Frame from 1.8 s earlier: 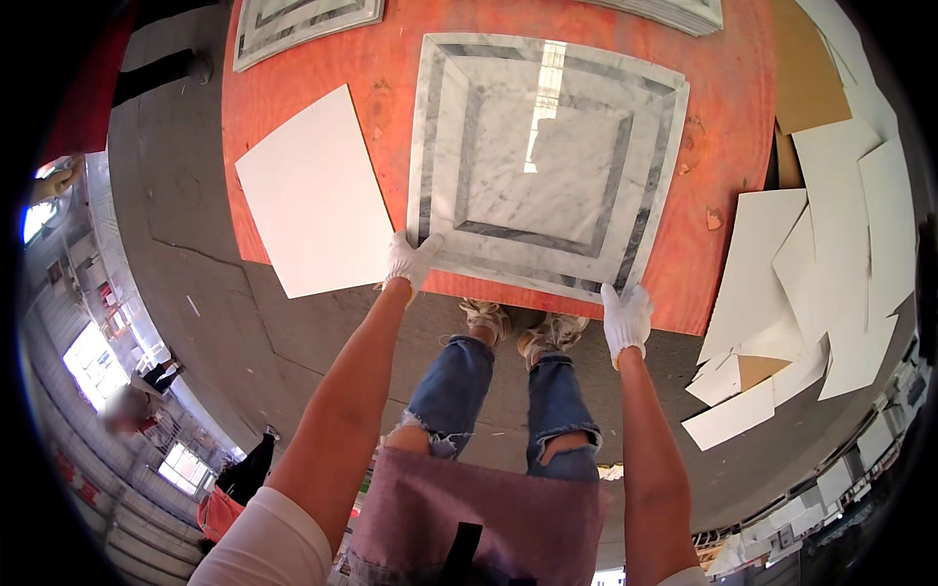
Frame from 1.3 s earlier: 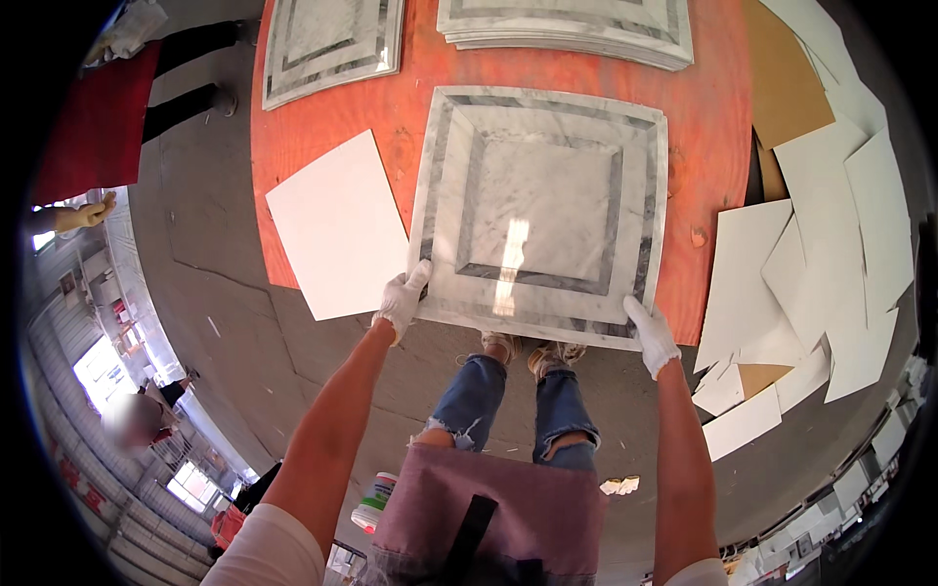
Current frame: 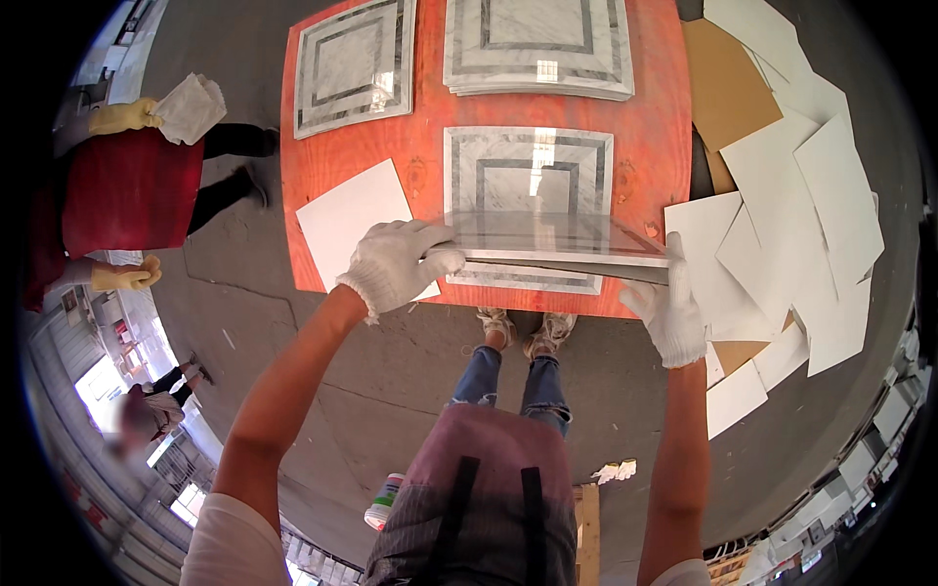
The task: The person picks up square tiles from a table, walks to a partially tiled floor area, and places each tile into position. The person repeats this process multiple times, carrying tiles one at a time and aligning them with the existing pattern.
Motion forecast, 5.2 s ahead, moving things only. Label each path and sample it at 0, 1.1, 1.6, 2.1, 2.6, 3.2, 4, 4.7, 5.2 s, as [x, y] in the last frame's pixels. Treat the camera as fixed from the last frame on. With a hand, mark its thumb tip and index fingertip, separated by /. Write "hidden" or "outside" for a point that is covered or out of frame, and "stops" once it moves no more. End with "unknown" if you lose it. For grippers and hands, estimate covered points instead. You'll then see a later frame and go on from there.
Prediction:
square marble tile with gray borders: [554, 242] [549, 234] [545, 258] [527, 287] [509, 358] outside outside outside [327, 573]
white separator sheet: [586, 272] [782, 311] [817, 250] [817, 250] [817, 250] [817, 250] hidden hidden hidden
left hand: [457, 263]/[445, 236] [435, 251]/[438, 236] [433, 280]/[435, 254] [446, 270]/[452, 277] [424, 365]/[431, 363] outside outside outside outside
right hand: [677, 258]/[664, 240] [743, 419]/[737, 408] [672, 259]/[634, 254] [631, 291]/[613, 293] [631, 386]/[629, 381] outside outside [323, 577]/[319, 571] [288, 553]/[288, 548]

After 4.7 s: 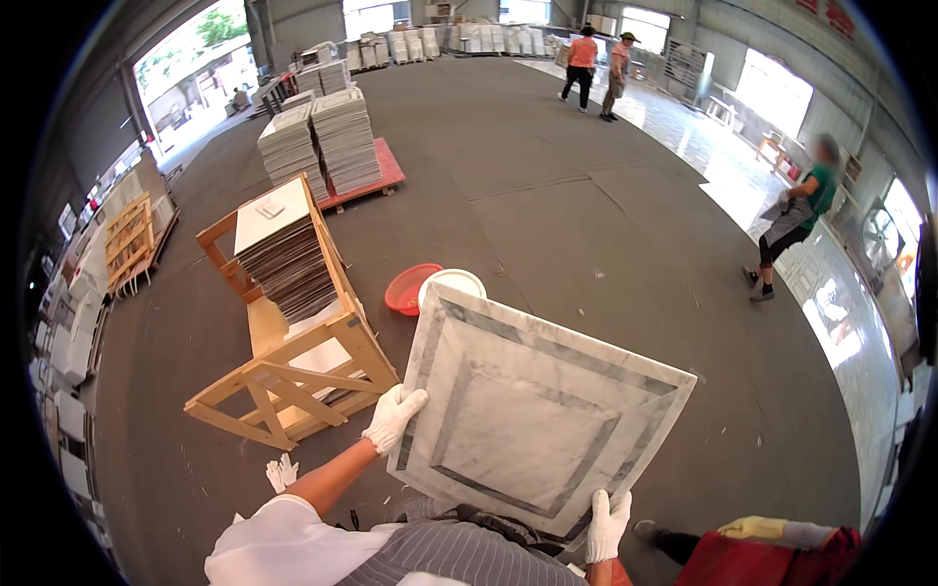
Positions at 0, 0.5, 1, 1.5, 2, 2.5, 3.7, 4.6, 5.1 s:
square marble tile with gray borders: [520, 425] [581, 308] [601, 192] [592, 137] [563, 103] [549, 86] [529, 54] [531, 43] [532, 42]
left hand: [423, 394]/[420, 402] [483, 313]/[485, 325] [534, 182]/[535, 193] [543, 134]/[541, 142] [522, 104]/[522, 110] [512, 83]/[513, 89] [500, 52]/[500, 56] [509, 41]/[509, 45] [513, 39]/[513, 42]
right hand: [601, 491]/[609, 482] [660, 332]/[658, 327] [662, 216]/[660, 216] [637, 148]/[637, 150] [601, 105]/[603, 108] [581, 89]/[584, 95] [553, 53]/[556, 59] [550, 43]/[553, 47] [550, 43]/[552, 46]

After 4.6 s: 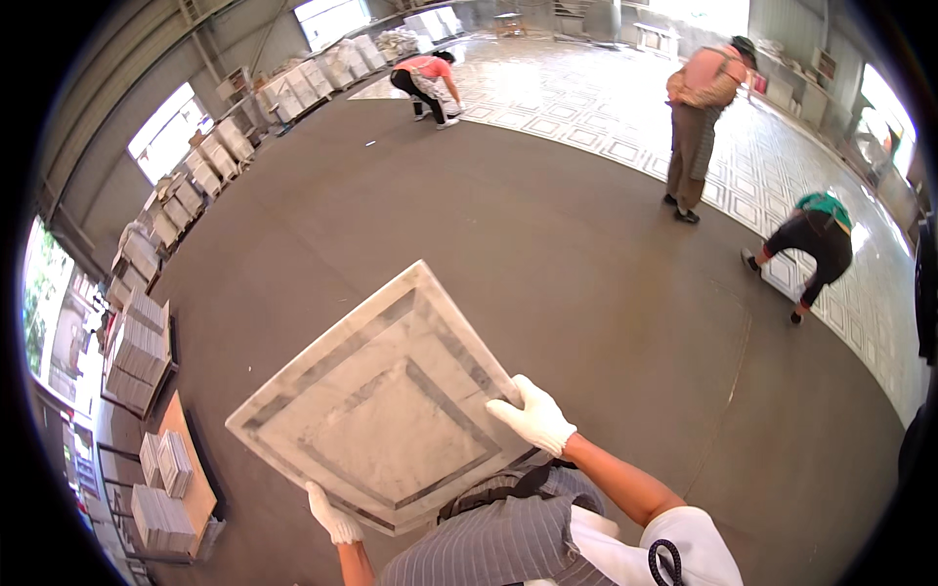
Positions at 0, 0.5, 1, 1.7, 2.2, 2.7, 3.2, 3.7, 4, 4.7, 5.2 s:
square marble tile with gray borders: [388, 420] [371, 310] [363, 218] [362, 140] [351, 117] [345, 99] [348, 85] [350, 76] [350, 69] [356, 59] [362, 52]
left hand: [309, 481]/[320, 469] [297, 358]/[309, 357] [301, 272]/[310, 277] [314, 165]/[320, 171] [314, 144]/[317, 151] [312, 119]/[315, 126] [319, 101]/[321, 107] [320, 92]/[321, 100] [322, 81]/[323, 88] [330, 69]/[332, 75] [338, 62]/[339, 67]
right hand: [492, 404]/[509, 395] [453, 284]/[467, 288] [424, 181]/[438, 188] [410, 122]/[418, 127] [390, 95]/[398, 99] [376, 82]/[384, 85] [376, 70]/[383, 74] [373, 61]/[379, 64] [371, 57]/[376, 60] [375, 49]/[379, 52] [381, 43]/[385, 46]

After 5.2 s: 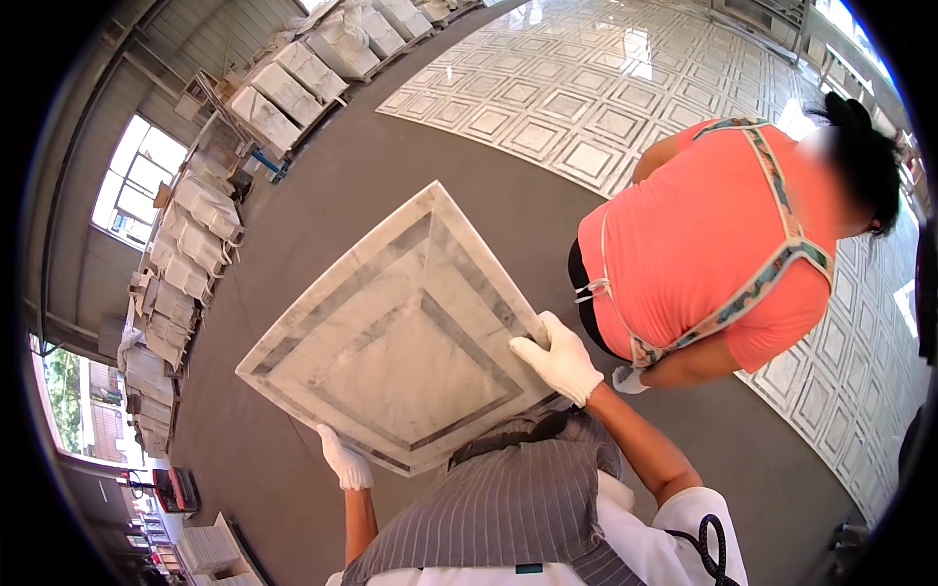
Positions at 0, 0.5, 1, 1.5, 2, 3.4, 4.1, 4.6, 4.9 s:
square marble tile with gray borders: [407, 359] [414, 232] [437, 169] [513, 120] [600, 103] [619, 208] [623, 216] [625, 219] [615, 230]
left hand: [319, 426]/[330, 412] [321, 282]/[337, 276] [347, 186]/[363, 190] [417, 120]/[428, 132] [505, 77]/[509, 90] [578, 196]/[574, 204] [584, 203]/[579, 210] stops
right hand: [516, 342]/[534, 335] [506, 241]/[527, 245] [508, 192]/[525, 205] [588, 154]/[598, 169] [658, 147]/[658, 168] [650, 249]/[643, 259] [652, 255]/[647, 260] [653, 251]/[652, 264] [666, 231]/[660, 236]

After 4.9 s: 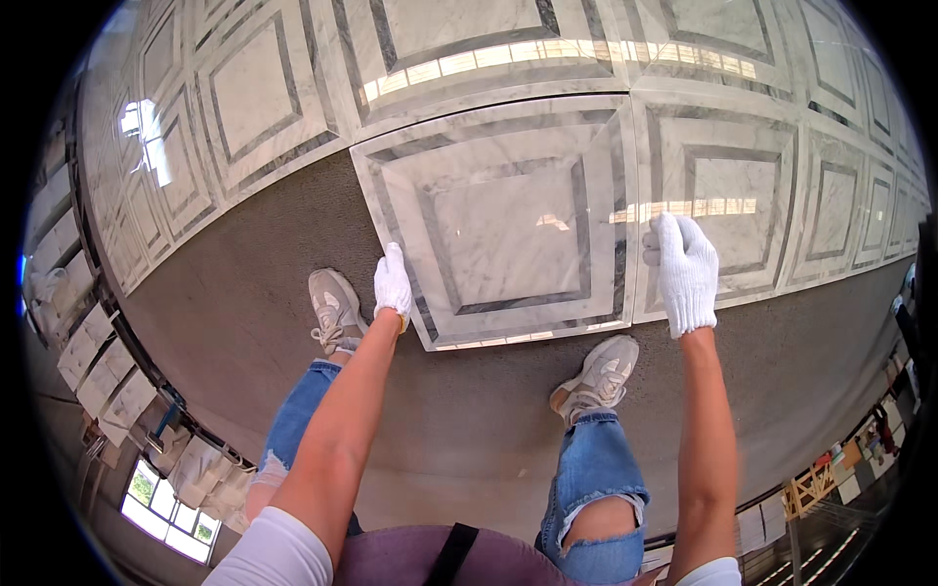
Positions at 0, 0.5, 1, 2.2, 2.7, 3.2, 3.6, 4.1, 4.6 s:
square marble tile with gray borders: [506, 230] [509, 226] [510, 221] [493, 263] stops
left hand: [391, 244]/[401, 257] [411, 263]/[390, 253] [410, 256]/[400, 242] [326, 504]/[321, 465] outside/[328, 579] [311, 574]/[307, 546] outside unknown
right hand: [669, 216]/[654, 233] [586, 310]/[580, 323] [598, 314]/[591, 318] [623, 509]/[626, 488] [655, 583]/[651, 568] outside outside outside outside

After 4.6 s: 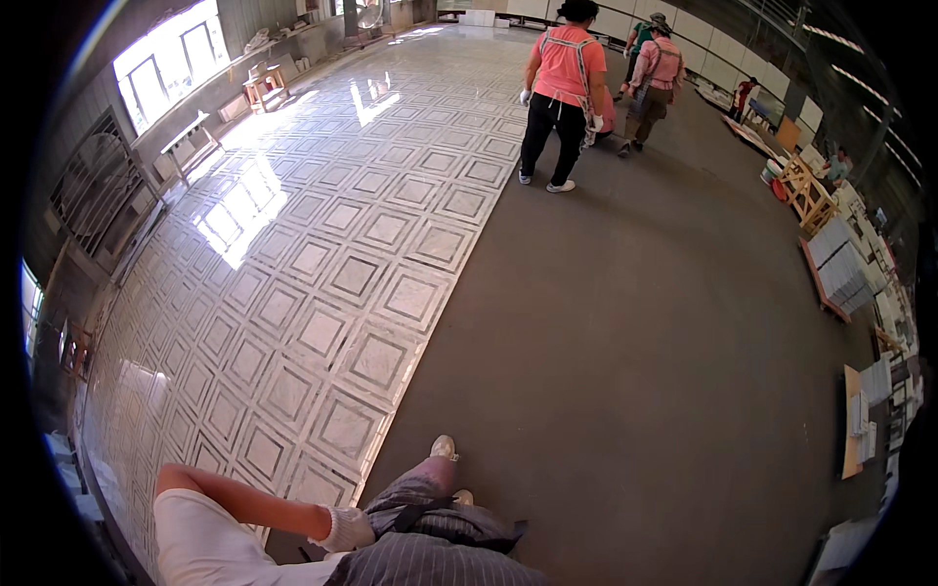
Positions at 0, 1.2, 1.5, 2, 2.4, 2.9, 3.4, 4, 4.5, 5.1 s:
left hand: [350, 549]/[358, 544] [588, 191]/[582, 195] [606, 171]/[600, 175] [634, 138]/[631, 142] [665, 125]/[660, 129] [687, 113]/[683, 116] [695, 107]/[694, 113] [728, 113]/[727, 117] [737, 118]/[737, 119] [752, 118]/[751, 121]
right hand: [541, 507]/[541, 503] [680, 258]/[673, 267] [691, 227]/[684, 236] [708, 184]/[702, 192] [727, 168]/[724, 178] [748, 86]/[752, 89] [747, 75]/[749, 77] [766, 87]/[767, 88] [771, 103]/[770, 105] [772, 172]/[771, 174]

